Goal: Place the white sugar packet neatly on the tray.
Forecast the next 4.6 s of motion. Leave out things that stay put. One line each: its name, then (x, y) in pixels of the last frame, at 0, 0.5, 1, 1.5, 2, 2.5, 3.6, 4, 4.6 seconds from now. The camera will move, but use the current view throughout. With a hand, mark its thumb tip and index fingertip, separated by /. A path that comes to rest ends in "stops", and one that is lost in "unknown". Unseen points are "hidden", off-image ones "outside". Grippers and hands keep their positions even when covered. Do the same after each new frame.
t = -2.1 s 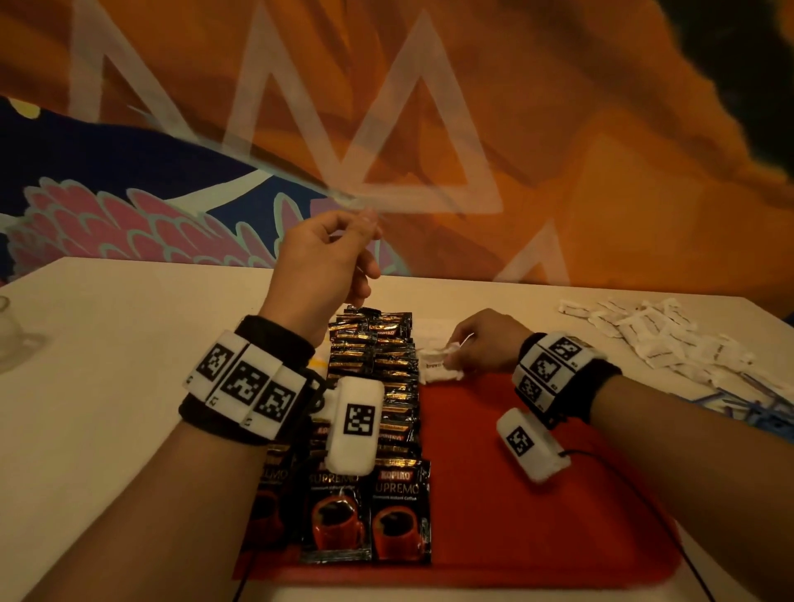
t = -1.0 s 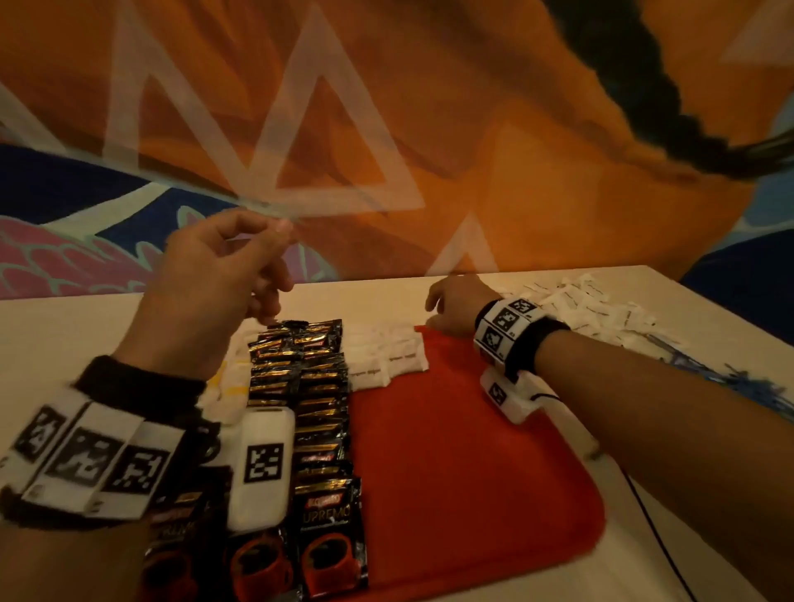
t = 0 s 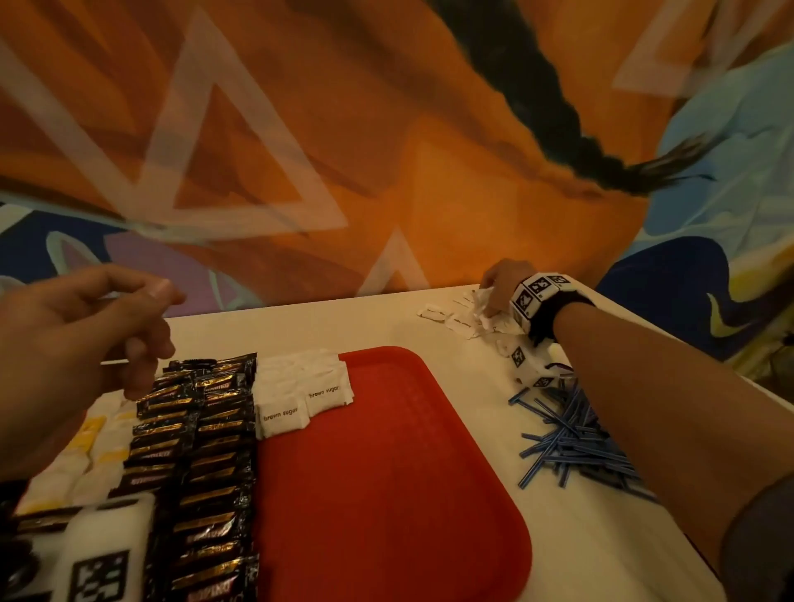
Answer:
bunch of white sugar packets: (489, 310) (243, 321) (172, 337) (178, 336) (158, 347) (157, 346) (136, 345) (138, 349) (155, 362)
white sugar packet: hidden hidden hidden (214, 346) (216, 323) (192, 302) (327, 404) (322, 412) (315, 420)
left hand: (155, 284)/(178, 291) (167, 259)/(254, 281) (182, 286)/(207, 278) (206, 324)/(211, 279) (182, 294)/(207, 304) (202, 316)/(213, 304) (152, 278)/(172, 303) (153, 279)/(173, 304) (143, 269)/(206, 312)
right hand: (485, 311)/(482, 296) (249, 327)/(232, 311) (184, 338)/(209, 285) (211, 348)/(239, 333) (235, 309)/(251, 300) (219, 319)/(242, 305) (334, 397)/(349, 390) (321, 401)/(320, 385) (257, 338)/(255, 322)

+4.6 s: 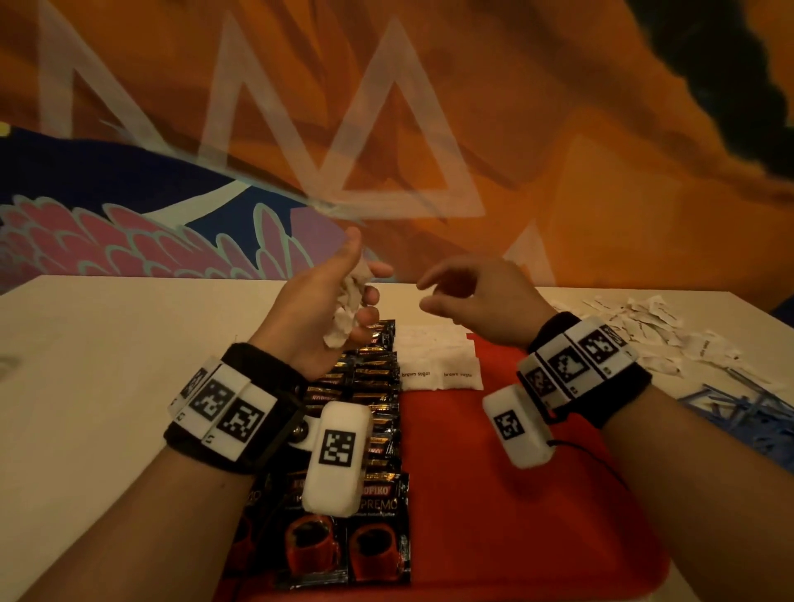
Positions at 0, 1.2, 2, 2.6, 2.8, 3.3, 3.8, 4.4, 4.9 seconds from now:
bunch of white sugar packets: (346, 307) (347, 311) (339, 281) (332, 316) (331, 318) (328, 314) (333, 306) (353, 328) (347, 283)
white sugar packet: hidden (407, 262) (399, 289) (428, 373) (423, 381) stops
white sugar packet: hidden hidden hidden hidden hidden hidden hidden (373, 298) (405, 266)
left hand: (356, 231)/(388, 272) (383, 264)/(386, 262) (380, 255)/(385, 277) (355, 244)/(366, 262) (352, 241)/(363, 261) (350, 240)/(361, 260) (341, 227)/(364, 266) (372, 245)/(406, 294) (393, 269)/(398, 274)
right hand: (419, 301)/(418, 288) (413, 269)/(416, 270) (415, 274)/(411, 293) (431, 361)/(443, 368) (422, 365)/(434, 372) (416, 365)/(430, 350) (407, 361)/(406, 351) (379, 290)/(381, 295) (422, 260)/(433, 263)

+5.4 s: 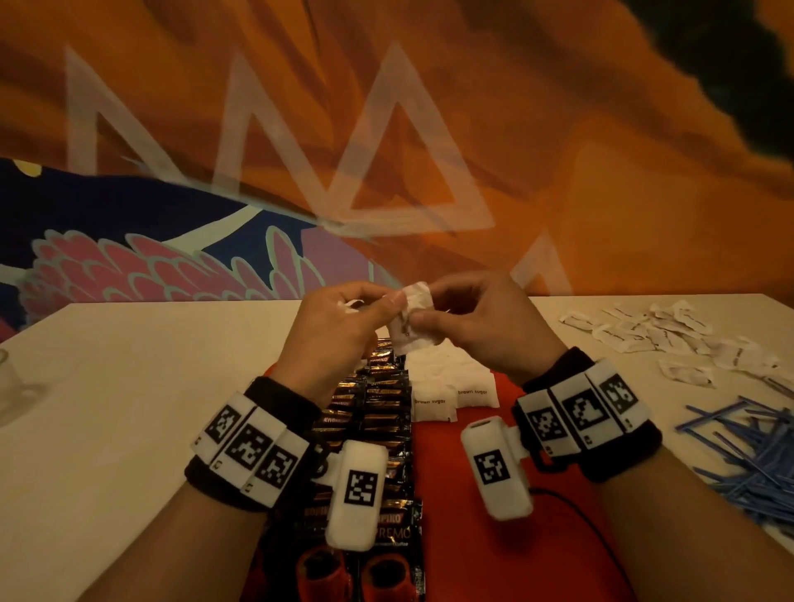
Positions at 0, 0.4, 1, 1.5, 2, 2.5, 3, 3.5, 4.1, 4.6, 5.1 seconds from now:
bunch of white sugar packets: (355, 305) (343, 298) (343, 296) (322, 290) (338, 341) (335, 343) (331, 330) (343, 336) (351, 304) stops
white sugar packet: (411, 317) (404, 294) (399, 304) (434, 334) (472, 399) (473, 407) stops
white sugar packet: hidden hidden hidden hidden hidden hidden hidden hidden (393, 323) (403, 301) (404, 285)
left hand: (398, 290)/(402, 298) (377, 283)/(384, 287) (382, 276)/(389, 289) (354, 259)/(366, 282) (359, 258)/(371, 282) (353, 257)/(365, 281) (330, 247)/(362, 284) (339, 255)/(370, 298) (400, 280)/(396, 313) (387, 276)/(389, 312) (394, 294)/(387, 286)
right hand: (410, 315)/(409, 308) (412, 293)/(421, 290) (418, 279)/(423, 294) (441, 335)/(454, 340) (473, 396)/(492, 399) (462, 401)/(460, 388) (404, 336)/(401, 319) (344, 337)/(350, 339) (398, 293)/(405, 298) (418, 284)/(414, 287) (427, 273)/(427, 274)

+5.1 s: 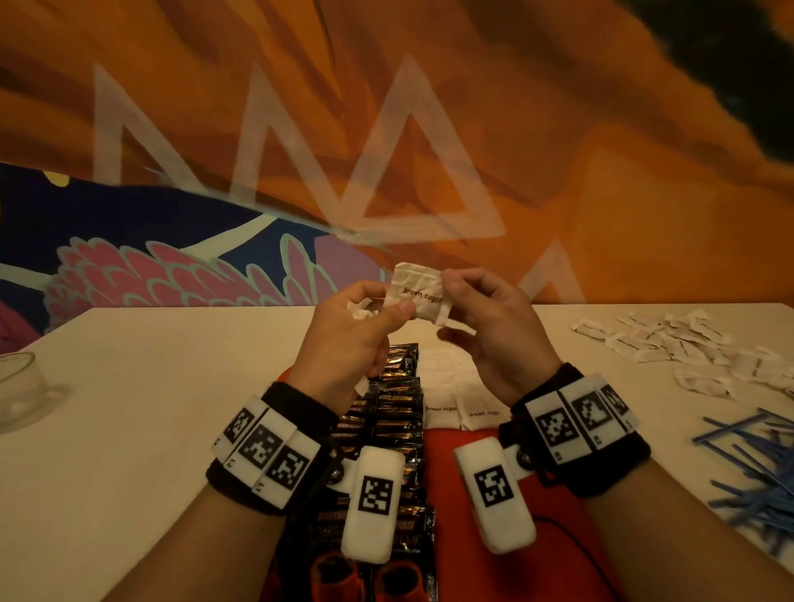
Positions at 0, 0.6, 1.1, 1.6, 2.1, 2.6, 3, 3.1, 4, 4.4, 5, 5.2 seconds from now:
bunch of white sugar packets: (363, 313) (349, 307) (335, 291) (326, 285) (328, 286) (348, 330) (360, 327) (364, 329) (353, 300) (361, 305) (347, 301) (349, 302)
white sugar packet: (418, 293) (412, 317) (465, 405) (447, 417) stops
white sugar packet: hidden hidden hidden hidden hidden hidden (364, 332) (380, 319) (406, 283) (410, 280) (411, 287) (416, 304)
left hand: (407, 301)/(401, 294) (391, 285)/(395, 299) (375, 265)/(380, 287) (369, 259)/(374, 279) (369, 262)/(376, 281) (340, 265)/(356, 289) (354, 271)/(372, 295) (352, 275)/(376, 291) (403, 290)/(405, 294) (405, 294)/(407, 295) (384, 275)/(391, 286) (390, 271)/(399, 292)
right hand: (441, 282)/(440, 282) (420, 322)/(426, 333) (471, 405)/(493, 416) (449, 418)/(473, 426) (444, 428)/(436, 418) (376, 350)/(383, 330) (366, 329)/(371, 327) (387, 304)/(389, 305) (422, 300)/(431, 297) (415, 306)/(424, 296) (414, 301)/(420, 297) (421, 312)/(426, 307)

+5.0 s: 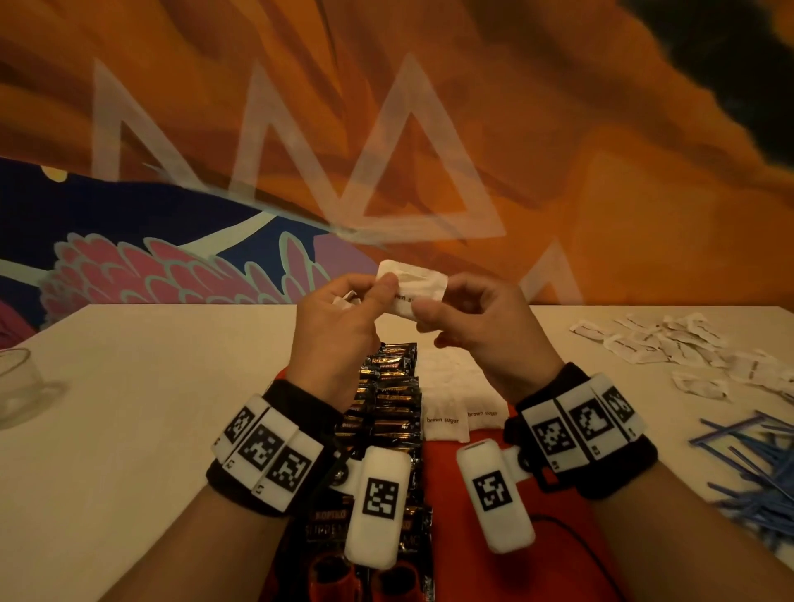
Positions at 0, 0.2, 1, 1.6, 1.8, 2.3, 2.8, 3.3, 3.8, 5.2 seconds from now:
bunch of white sugar packets: (346, 300) (349, 301) (317, 278) (315, 275) (317, 277) (322, 280) (374, 331) (383, 343) (382, 312) hidden
white sugar packet: (411, 287) (416, 304) (485, 425) (468, 438) (466, 437) (473, 428) (482, 427) stops
white sugar packet: hidden hidden hidden hidden hidden hidden hidden hidden (419, 304) (404, 292)
left hand: (383, 275)/(390, 285) (390, 270)/(399, 291) (355, 243)/(359, 271) (352, 240)/(359, 267) (355, 242)/(362, 268) (358, 246)/(364, 275) (354, 249)/(403, 310) (374, 260)/(424, 320) (418, 287)/(430, 311) (405, 304)/(396, 291)
right hand: (414, 301)/(419, 296) (421, 312)/(426, 307) (487, 416)/(505, 422) (461, 448)/(458, 426) (461, 440)/(460, 417) (455, 433)/(459, 412) (397, 320)/(406, 314) (399, 303)/(404, 301) (429, 293)/(429, 288) (430, 284)/(424, 295)

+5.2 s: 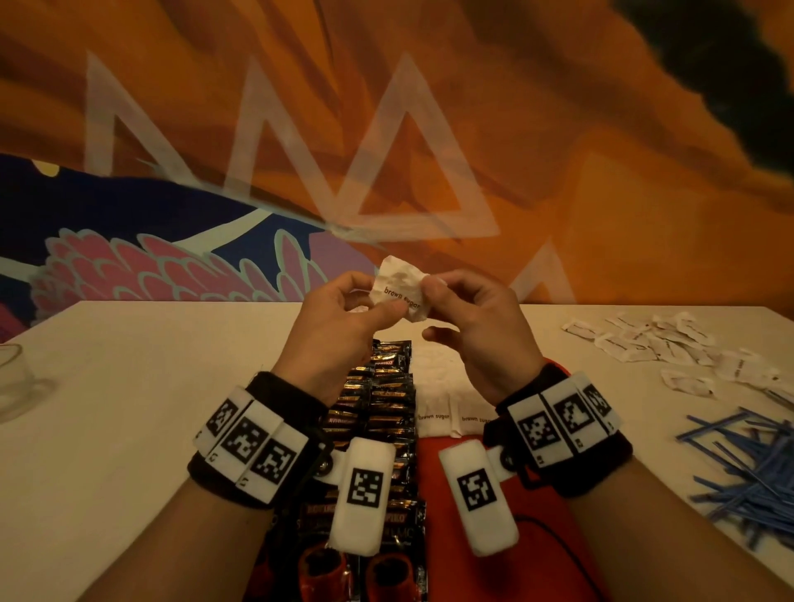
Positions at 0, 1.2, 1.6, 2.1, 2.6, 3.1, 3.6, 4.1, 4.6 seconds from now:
white sugar packet: (399, 288) (449, 410) (441, 427) (429, 434) (439, 430) stops
white sugar packet: hidden hidden hidden hidden (358, 295) (375, 312) (399, 292) (403, 288) (425, 304)
left hand: (400, 301)/(391, 288) (365, 243)/(366, 268) (344, 229)/(348, 253) (348, 237)/(358, 258) (359, 301)/(382, 262) (375, 317)/(400, 258) (381, 284)/(375, 269) (383, 274)/(373, 263) (407, 296)/(413, 259)
right hand: (425, 281)/(419, 291) (462, 404)/(470, 399) (446, 420)/(458, 413) (431, 437)/(427, 415) (400, 324)/(408, 310) (384, 311)/(386, 307) (423, 285)/(424, 292) (409, 297)/(404, 273) (428, 310)/(430, 308)

